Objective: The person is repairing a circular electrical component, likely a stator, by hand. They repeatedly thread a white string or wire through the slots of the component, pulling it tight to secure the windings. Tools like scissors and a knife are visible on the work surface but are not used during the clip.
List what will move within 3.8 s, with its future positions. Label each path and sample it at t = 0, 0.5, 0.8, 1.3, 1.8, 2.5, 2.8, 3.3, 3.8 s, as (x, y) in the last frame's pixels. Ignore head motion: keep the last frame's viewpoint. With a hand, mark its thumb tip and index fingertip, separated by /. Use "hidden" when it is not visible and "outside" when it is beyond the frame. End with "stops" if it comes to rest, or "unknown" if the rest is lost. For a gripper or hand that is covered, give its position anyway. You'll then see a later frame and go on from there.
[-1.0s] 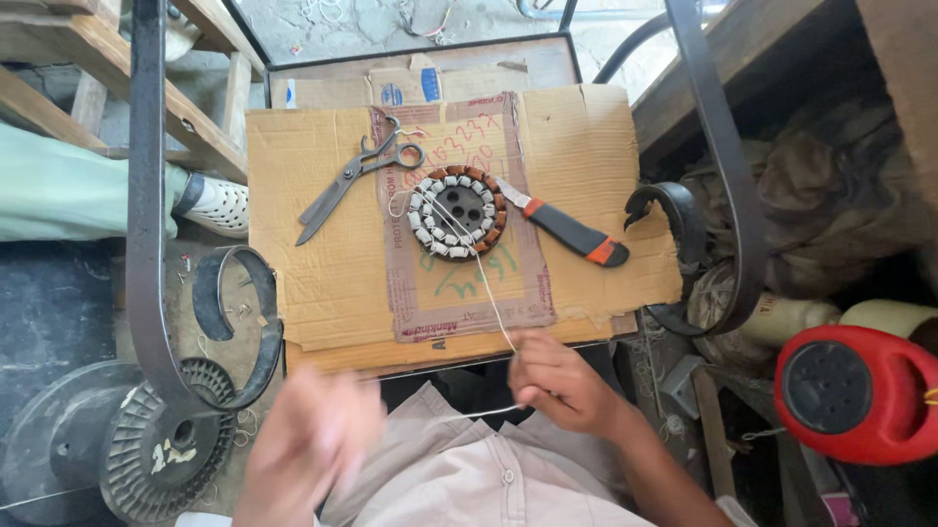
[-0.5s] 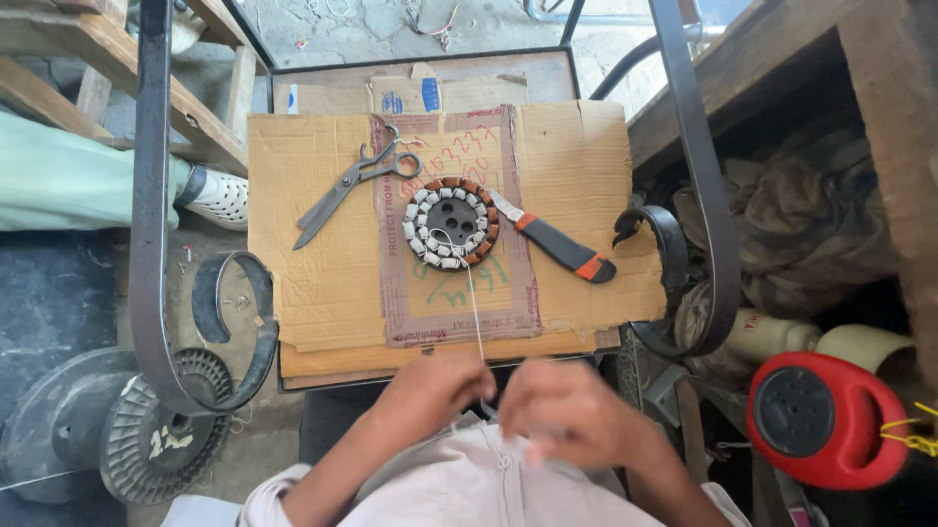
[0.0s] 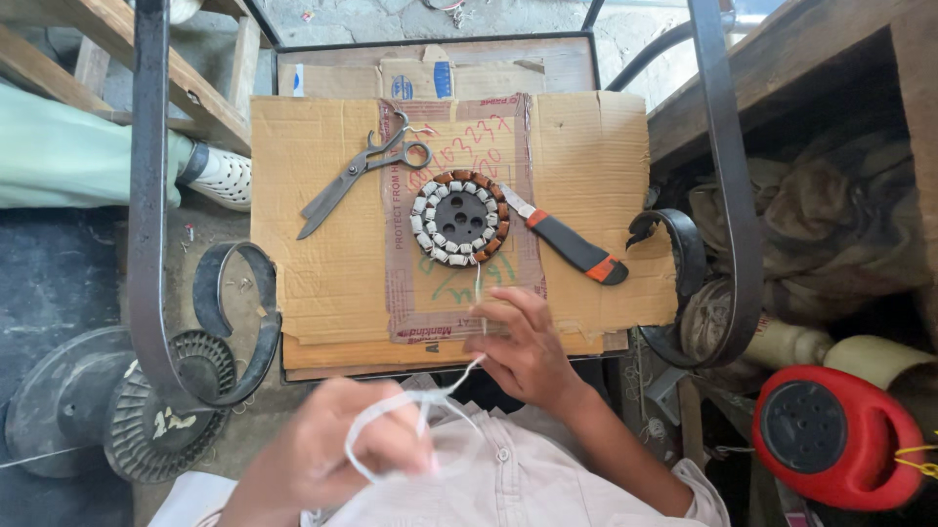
white string: (462, 378) (474, 308) (480, 303) (475, 310) (485, 330) (484, 324) (473, 306) stops
metal scissors: (358, 165) (358, 165) (358, 165) (358, 165) (358, 165) (477, 84) (510, 65) stops
left hand: (419, 465)/(418, 457) (426, 227)/(417, 196) (474, 274)/(469, 247) (471, 269)/(468, 245) (444, 269)/(442, 243) (440, 265)/(444, 241) (413, 248)/(417, 208) (724, 317)/(732, 344) (621, 345)/(628, 367)
right hand: (478, 356)/(476, 346) (506, 332)/(512, 347) (491, 323)/(506, 341) (487, 329)/(504, 348) (517, 274)/(524, 266) (514, 100)/(513, 79) (529, 77)/(525, 61) (482, 76)/(484, 73) (466, 63)/(467, 52)

